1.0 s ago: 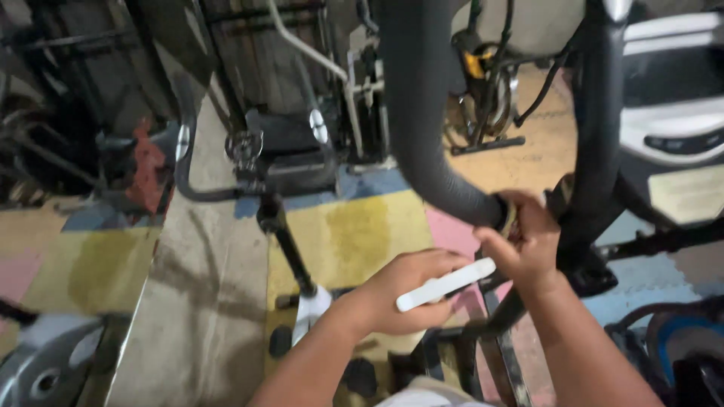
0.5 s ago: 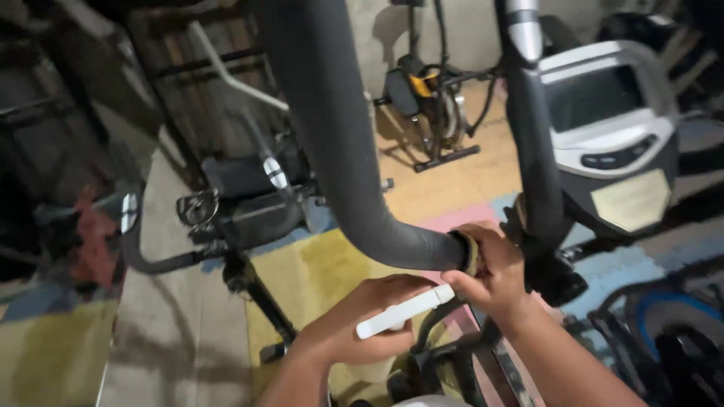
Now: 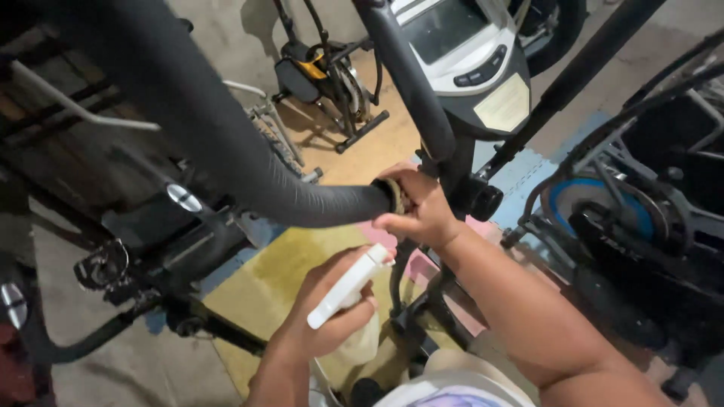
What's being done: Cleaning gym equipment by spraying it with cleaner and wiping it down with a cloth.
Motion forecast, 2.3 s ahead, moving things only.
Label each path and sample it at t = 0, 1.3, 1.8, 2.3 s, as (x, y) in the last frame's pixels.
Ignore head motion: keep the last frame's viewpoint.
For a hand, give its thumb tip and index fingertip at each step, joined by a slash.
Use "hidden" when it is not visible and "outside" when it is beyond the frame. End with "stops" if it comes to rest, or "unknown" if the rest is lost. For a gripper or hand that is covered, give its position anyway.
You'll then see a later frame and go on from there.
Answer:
white spray bottle: (351, 300) (390, 288) (359, 306) (333, 322)
patterned cleaning cloth: (395, 196) (466, 265) (433, 211) (376, 203)
left hand: (371, 302)/(384, 252) (404, 287)/(389, 250) (374, 300)/(352, 261) (343, 312)/(317, 270)
right hand: (376, 224)/(382, 179) (459, 259)/(447, 234) (416, 214)/(425, 178) (376, 210)/(380, 169)

